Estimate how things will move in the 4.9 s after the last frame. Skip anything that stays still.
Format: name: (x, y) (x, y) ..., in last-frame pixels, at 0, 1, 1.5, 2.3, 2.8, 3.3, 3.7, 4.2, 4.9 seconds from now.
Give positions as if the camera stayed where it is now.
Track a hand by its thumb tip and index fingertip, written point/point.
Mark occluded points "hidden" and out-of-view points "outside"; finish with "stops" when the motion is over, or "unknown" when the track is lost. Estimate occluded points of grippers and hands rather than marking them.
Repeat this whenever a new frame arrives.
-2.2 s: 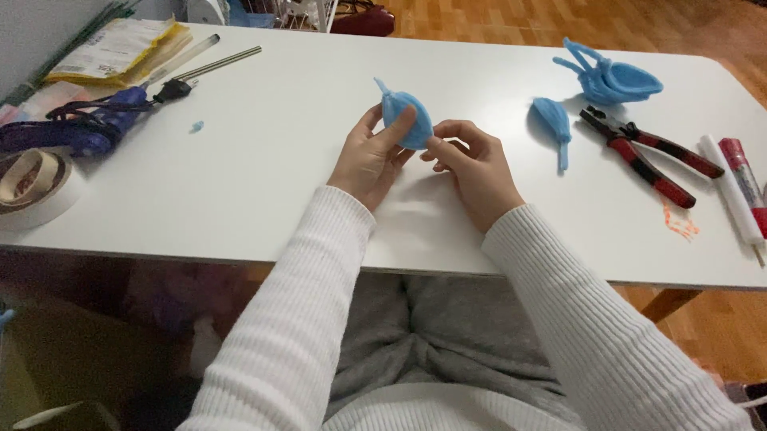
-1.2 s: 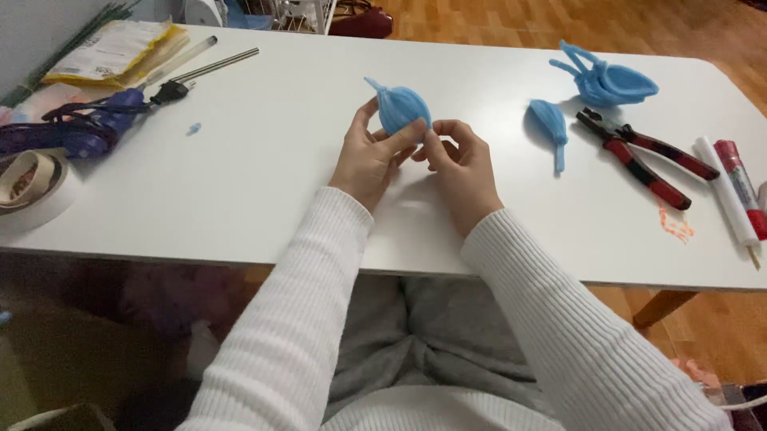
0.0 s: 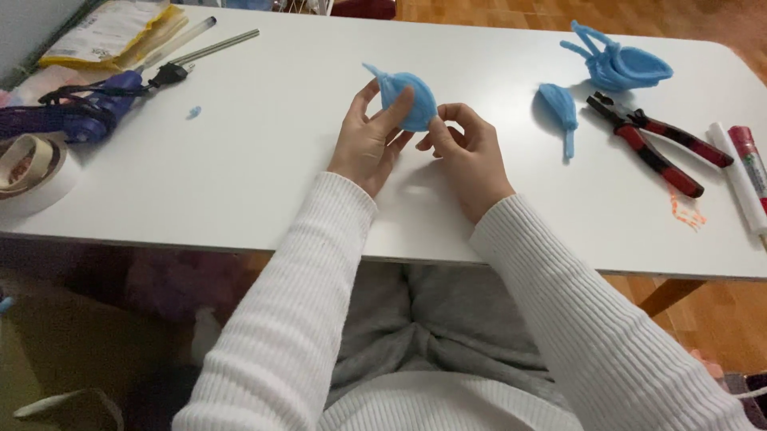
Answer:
blue pipe-cleaner petal with stem: (409, 102) (403, 107) (400, 110) (400, 110) (399, 111) (404, 104) (403, 111) (413, 106) (424, 100)
left hand: (406, 91)/(387, 78) (385, 85)/(382, 82) (378, 81)/(378, 82) (367, 80)/(369, 79) (370, 80)/(368, 78) (379, 75)/(381, 79) (378, 81)/(386, 81) (384, 79)/(393, 86) (397, 85)/(395, 88)
right hand: (430, 120)/(427, 123) (424, 125)/(423, 127) (423, 125)/(422, 128) (427, 125)/(427, 126) (424, 123)/(425, 126) (435, 114)/(429, 118) (433, 117)/(430, 120) (443, 111)/(437, 118) (467, 103)/(448, 109)

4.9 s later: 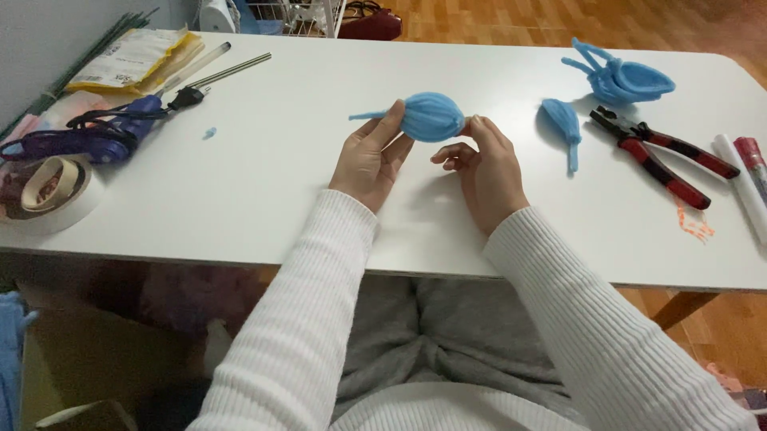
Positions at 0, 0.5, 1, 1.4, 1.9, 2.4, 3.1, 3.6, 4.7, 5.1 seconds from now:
blue pipe-cleaner petal with stem: (430, 116) (432, 120) (430, 120) (430, 124) (432, 122) (430, 124) (451, 118) (426, 97) (427, 76) (425, 75)
blue pipe-cleaner petal with stem: (561, 122) (561, 122) (561, 122) (561, 122) (561, 122) (561, 122) (560, 123) (559, 124) (435, 80) (433, 79)
left hand: (404, 103)/(402, 105) (415, 104)/(413, 112) (413, 104)/(412, 112) (419, 101)/(420, 112) (431, 103)/(428, 112) (426, 105)/(423, 116) (433, 141)/(443, 150) (425, 136)/(435, 145) (437, 141)/(454, 120) (433, 141)/(450, 127)
right hand: (472, 119)/(454, 125) (460, 119)/(447, 130) (459, 124)/(446, 129) (458, 121)/(444, 133) (459, 119)/(445, 136) (457, 120)/(441, 138) (491, 87)/(490, 107) (558, 137)/(584, 162) (445, 124)/(447, 133) (448, 124)/(450, 130)

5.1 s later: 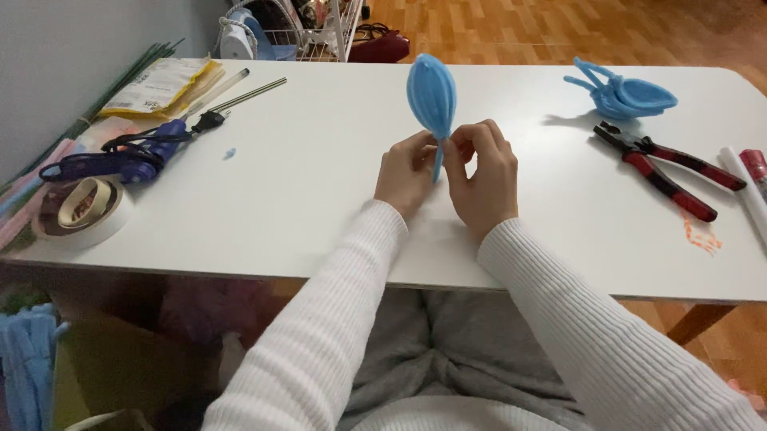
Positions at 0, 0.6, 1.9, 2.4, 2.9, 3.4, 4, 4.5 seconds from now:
blue pipe-cleaner petal with stem: (428, 95) (429, 98) (416, 103) (416, 105) (417, 102) (414, 105) (446, 114) (441, 127)
blue pipe-cleaner petal with stem: (434, 99) (434, 103) (426, 107) (426, 110) (431, 106) (479, 108) (476, 141) (476, 141)
left hand: (437, 157)/(453, 143) (435, 152)/(446, 146) (433, 156)/(440, 134) (429, 153)/(442, 140) (430, 152)/(441, 146) (430, 152)/(440, 154) (449, 165)/(458, 167) (418, 147)/(439, 135)
right hand: (450, 140)/(452, 146) (453, 141)/(455, 148) (452, 145)/(452, 150) (452, 144)/(451, 149) (458, 142)/(456, 148) (488, 141)/(488, 142) (463, 137)/(469, 109) (451, 148)/(445, 150)

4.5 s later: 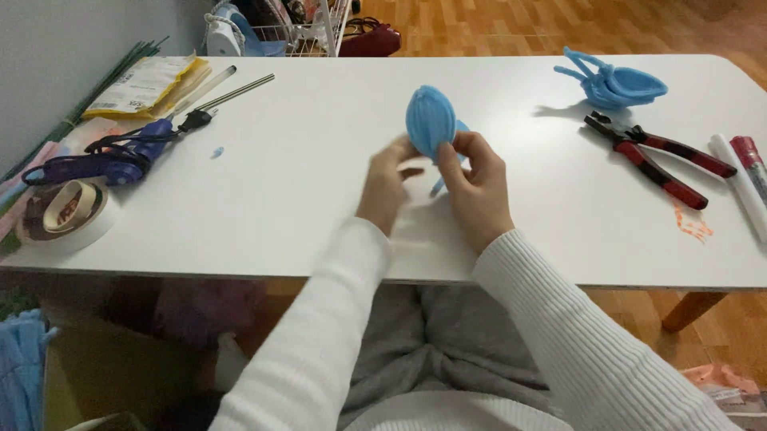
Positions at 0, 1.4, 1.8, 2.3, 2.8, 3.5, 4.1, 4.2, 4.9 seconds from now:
blue pipe-cleaner petal with stem: (430, 121) (413, 129) (416, 140) (418, 145) (418, 125) (424, 144) (418, 123) (417, 124) (426, 145)
left hand: (408, 142)/(430, 130) (440, 105)/(437, 142) (402, 92)/(447, 98) (420, 89)/(410, 131) (472, 121)/(460, 160) (425, 83)/(412, 126) (462, 112)/(467, 154) (471, 116)/(465, 153) (437, 89)/(419, 125)
right hand: (441, 143)/(435, 145) (431, 153)/(421, 181) (433, 151)/(418, 179) (431, 155)/(418, 183) (433, 154)/(422, 180) (433, 151)/(420, 178) (436, 149)/(425, 172) (435, 151)/(422, 171) (435, 154)/(423, 179)

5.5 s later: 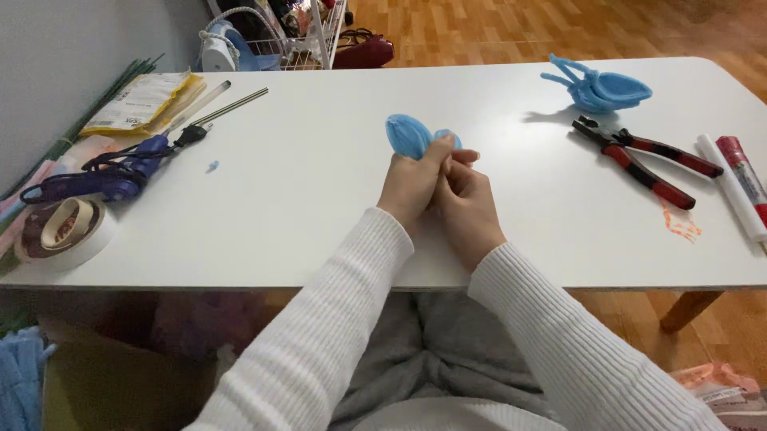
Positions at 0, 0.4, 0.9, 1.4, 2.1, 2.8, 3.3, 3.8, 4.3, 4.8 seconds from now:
blue pipe-cleaner petal with stem: (409, 136) (411, 148) (416, 144) (423, 131) (381, 113) (393, 105) (396, 106) (400, 108) (411, 107) (407, 110)
blue pipe-cleaner petal with stem: (448, 141) (448, 141) (448, 141) (448, 141) (444, 153) (397, 110) (399, 112) (411, 106) (413, 109) (408, 115)
left hand: (474, 133)/(467, 175) (405, 87)/(397, 121) (436, 102)/(423, 144) (446, 158)/(448, 153) (398, 147)/(401, 135) (416, 149)/(420, 131) (417, 152)/(420, 127) (423, 145)/(422, 128) (415, 146)/(417, 132) (414, 149)/(419, 137)
right hand: (430, 163)/(415, 179) (424, 160)/(412, 183) (428, 158)/(417, 181) (436, 152)/(426, 163) (450, 179)/(466, 166) (412, 148)/(417, 144) (417, 153)/(421, 147) (424, 150)/(427, 148) (423, 156)/(428, 152) (420, 160)/(424, 157)

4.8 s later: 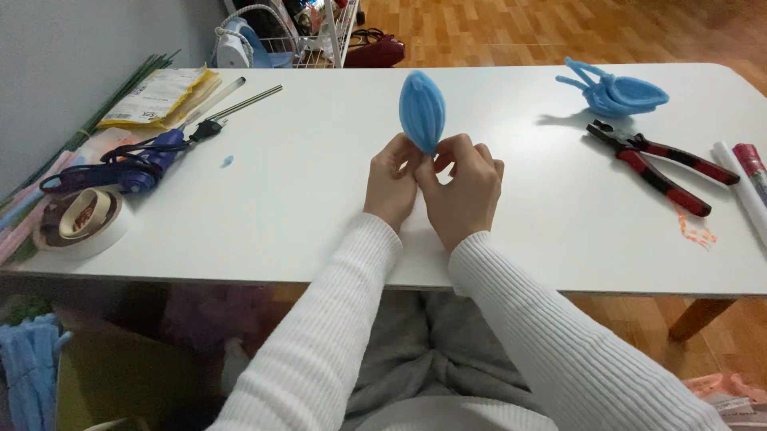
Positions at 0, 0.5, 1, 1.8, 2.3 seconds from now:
blue pipe-cleaner petal with stem: (419, 110) (421, 110) (406, 109) (422, 111) (405, 128)
blue pipe-cleaner petal with stem: (423, 114) (425, 113) (522, 121) (512, 136) (512, 136)
left hand: (426, 149)/(431, 137) (426, 147)/(433, 137) (417, 142)/(422, 133) (422, 145)/(432, 137) (396, 76)/(411, 83)
right hand: (432, 159)/(436, 157) (431, 158)/(437, 157) (531, 152)/(539, 148) (426, 159)/(426, 162) (418, 173)/(421, 176)

